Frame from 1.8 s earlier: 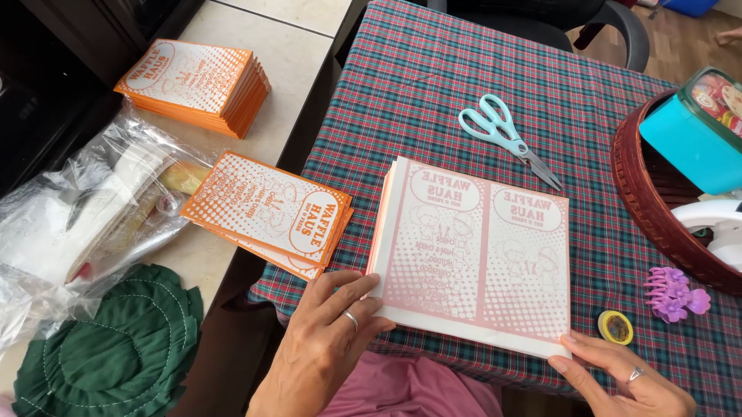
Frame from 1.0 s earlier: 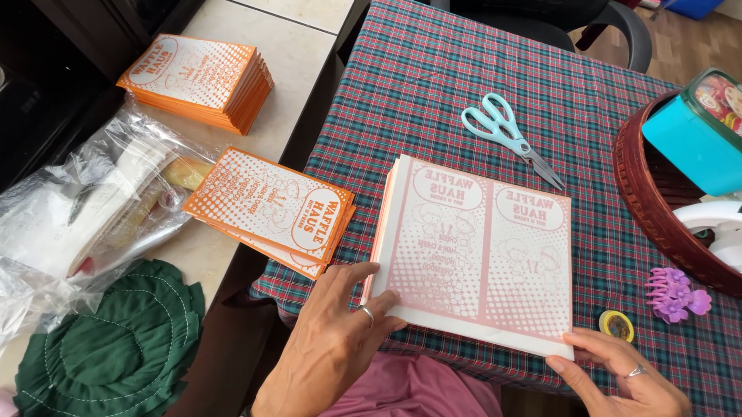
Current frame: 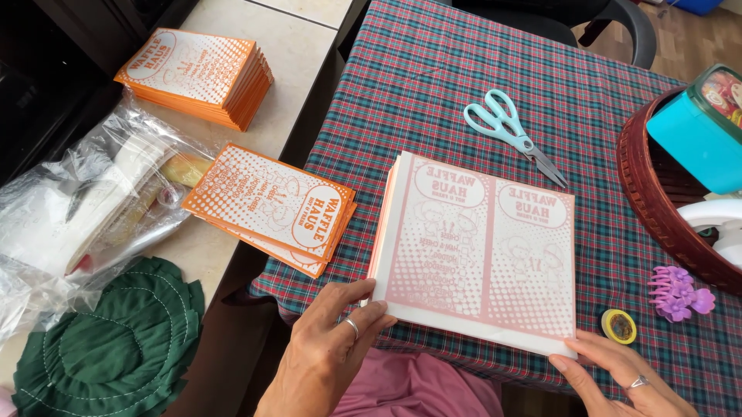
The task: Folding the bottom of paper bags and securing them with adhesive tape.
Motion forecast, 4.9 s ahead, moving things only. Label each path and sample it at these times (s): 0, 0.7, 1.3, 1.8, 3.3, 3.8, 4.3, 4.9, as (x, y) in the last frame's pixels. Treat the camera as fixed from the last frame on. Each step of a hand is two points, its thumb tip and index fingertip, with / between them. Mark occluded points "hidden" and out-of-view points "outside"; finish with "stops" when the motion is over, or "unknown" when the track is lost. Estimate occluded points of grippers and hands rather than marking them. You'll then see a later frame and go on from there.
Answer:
left hand: (391, 319)/(381, 306) (392, 317)/(379, 309) (393, 313)/(380, 313) (412, 315)/(405, 301) (425, 309)/(398, 306) (429, 315)/(400, 307) stops
right hand: (560, 353)/(564, 327) (559, 348)/(562, 330) (555, 350)/(565, 339) (551, 349)/(554, 332) (548, 344)/(550, 324) (522, 340)/(535, 329) (475, 334)/(479, 319) (477, 334)/(478, 319)

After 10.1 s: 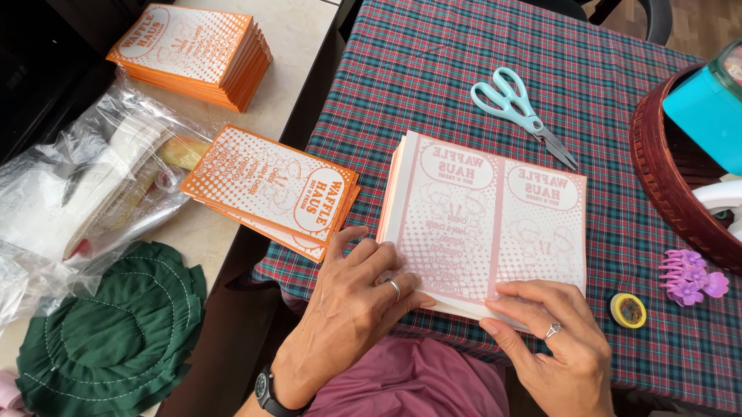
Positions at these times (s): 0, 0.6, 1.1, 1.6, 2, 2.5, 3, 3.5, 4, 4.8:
left hand: (433, 293)/(409, 288) (432, 291)/(410, 290) (434, 291)/(411, 282) (431, 280)/(413, 281) (421, 288)/(414, 278) (410, 295)/(403, 272) (402, 294)/(388, 290) (402, 301)/(390, 289) (403, 293)/(389, 291) (405, 270)/(390, 278)
right hand: (486, 315)/(489, 301) (485, 314)/(490, 301) (484, 310)/(489, 299) (483, 314)/(491, 298) (489, 304)/(491, 299) (490, 309)/(489, 303) (489, 311)/(492, 304) (488, 315)/(490, 306) (487, 312)/(491, 302) (496, 303)/(497, 293)

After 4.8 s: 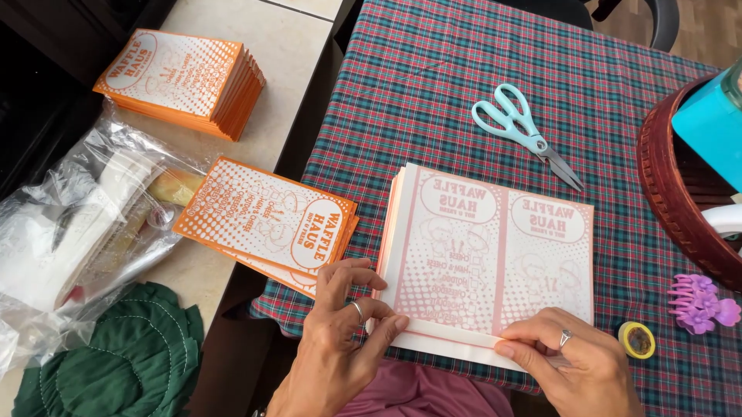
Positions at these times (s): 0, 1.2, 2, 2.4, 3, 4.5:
left hand: (405, 318)/(391, 325) (400, 314)/(379, 308) (425, 346)/(424, 330) (433, 358)/(474, 335) (452, 363)/(497, 340) (437, 356)/(503, 342)
right hand: (500, 344)/(500, 333) (497, 343)/(499, 333) (495, 345)/(502, 335) (522, 350)/(525, 344) (517, 349)/(531, 347) (612, 351)/(617, 337)

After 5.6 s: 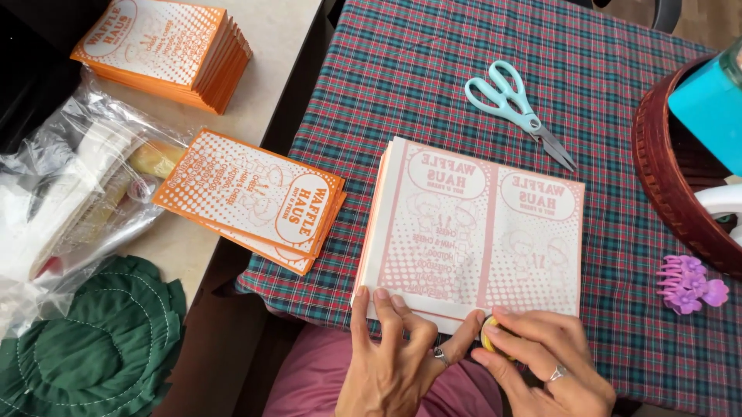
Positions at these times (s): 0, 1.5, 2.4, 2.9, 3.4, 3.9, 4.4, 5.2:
white printed Waffle Haus paper sheet: (478, 240) (476, 248) (480, 255) (485, 254) (485, 251) (484, 245) stops
small yellow tape roll: (493, 335) (472, 329) (420, 322) (366, 293) (314, 280) (357, 288) (474, 328) (602, 339)
left hand: (433, 334)/(482, 315) (408, 349)/(440, 315) (447, 359)/(432, 318) (373, 307)/(365, 286) (322, 291)/(315, 274) (362, 302)/(354, 282) (456, 357)/(440, 321) (454, 344)/(439, 314)
right hand: (468, 342)/(487, 330) (447, 347)/(472, 306) (454, 342)/(464, 323) (467, 336)/(467, 331) (463, 332)/(466, 328) (463, 330)/(464, 324) (459, 345)/(471, 318) (589, 348)/(606, 337)

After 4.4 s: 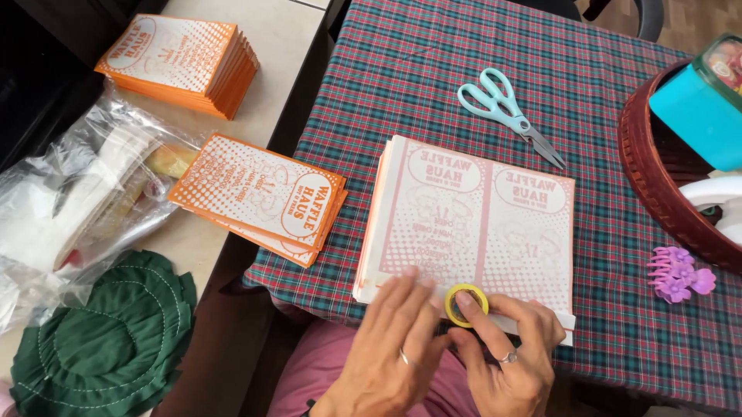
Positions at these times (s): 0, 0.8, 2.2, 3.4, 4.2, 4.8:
white printed Waffle Haus paper sheet: (475, 233) (473, 232) (465, 246) (462, 209) (462, 204) (462, 202)
small yellow tape roll: (466, 305) (590, 318) hidden hidden hidden hidden
left hand: (452, 337)/(436, 301) (450, 325)/(435, 297) (388, 296)/(407, 282) (479, 310)/(483, 317) (515, 293)/(491, 283) (508, 288)/(489, 286)
right hand: (454, 325)/(464, 298) (579, 329)/(595, 317) (512, 301)/(511, 291) (526, 312)/(532, 308) (536, 304)/(537, 305) (531, 301)/(535, 305)

